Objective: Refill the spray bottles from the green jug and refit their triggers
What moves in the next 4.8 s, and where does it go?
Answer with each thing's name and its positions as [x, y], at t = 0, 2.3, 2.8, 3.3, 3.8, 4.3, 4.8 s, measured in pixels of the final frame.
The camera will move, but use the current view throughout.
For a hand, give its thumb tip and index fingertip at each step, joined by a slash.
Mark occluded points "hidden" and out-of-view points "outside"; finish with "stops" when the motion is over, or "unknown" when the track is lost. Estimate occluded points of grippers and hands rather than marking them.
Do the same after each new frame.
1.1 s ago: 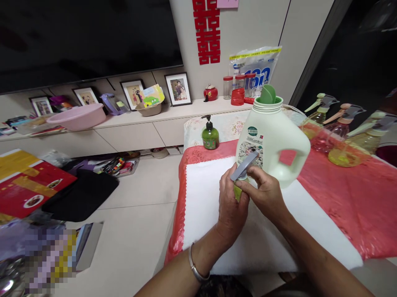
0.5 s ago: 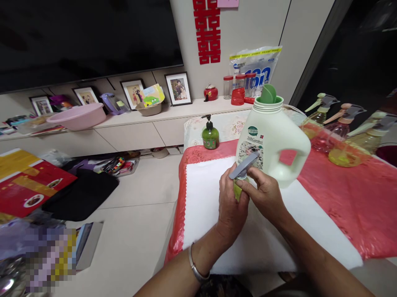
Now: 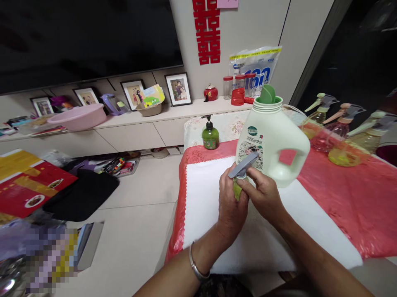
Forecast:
yellow spray bottle with grey trigger: [238, 184] [240, 184] [240, 183] [247, 179] [242, 170] [243, 173] [245, 177]
left hand: [243, 184]/[239, 168] [251, 195]/[239, 172] [253, 196]/[236, 171] [229, 174]/[254, 177] [228, 184]/[242, 171] [232, 194]/[240, 167] [239, 200]/[239, 171]
right hand: [239, 178]/[236, 175] [239, 179]/[238, 178] [240, 177]/[240, 170] [262, 166]/[259, 153] [272, 159]/[273, 143] [286, 154]/[286, 135] [280, 151]/[284, 141]

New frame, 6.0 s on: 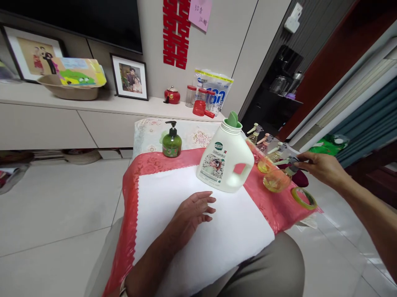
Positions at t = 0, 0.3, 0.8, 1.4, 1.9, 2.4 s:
left hand: [210, 202]/[212, 195] [209, 201]/[211, 193] [208, 200]/[211, 193] [209, 202]/[210, 192] [205, 203]/[205, 189] [171, 152]/[159, 138]
right hand: [294, 164]/[295, 162] [295, 165]/[296, 164] [290, 161]/[294, 160] [276, 162]/[273, 157] [245, 171]/[244, 162] [241, 176]/[239, 168]

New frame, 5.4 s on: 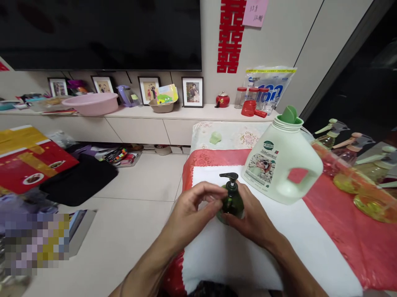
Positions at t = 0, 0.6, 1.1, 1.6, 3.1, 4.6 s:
left hand: [219, 210]/[222, 199] [236, 196]/[242, 184] [240, 199]/[238, 186] [233, 195]/[235, 180] [236, 201]/[235, 177] [235, 199]/[235, 175]

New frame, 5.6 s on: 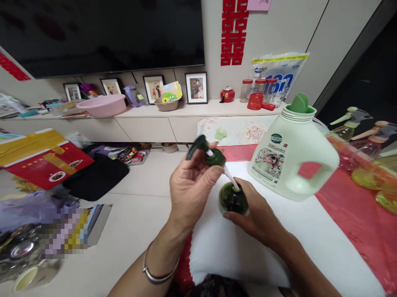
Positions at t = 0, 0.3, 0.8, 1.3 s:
dark pump head with tube: [212, 156] [196, 150] [218, 169] [221, 169]
left hand: [222, 164]/[212, 146] [202, 148]/[194, 146] [223, 165]/[219, 167] [222, 168]/[220, 172]
right hand: [227, 210]/[232, 180] [231, 210]/[238, 178] [306, 192]/[309, 167] [324, 172]/[335, 159]

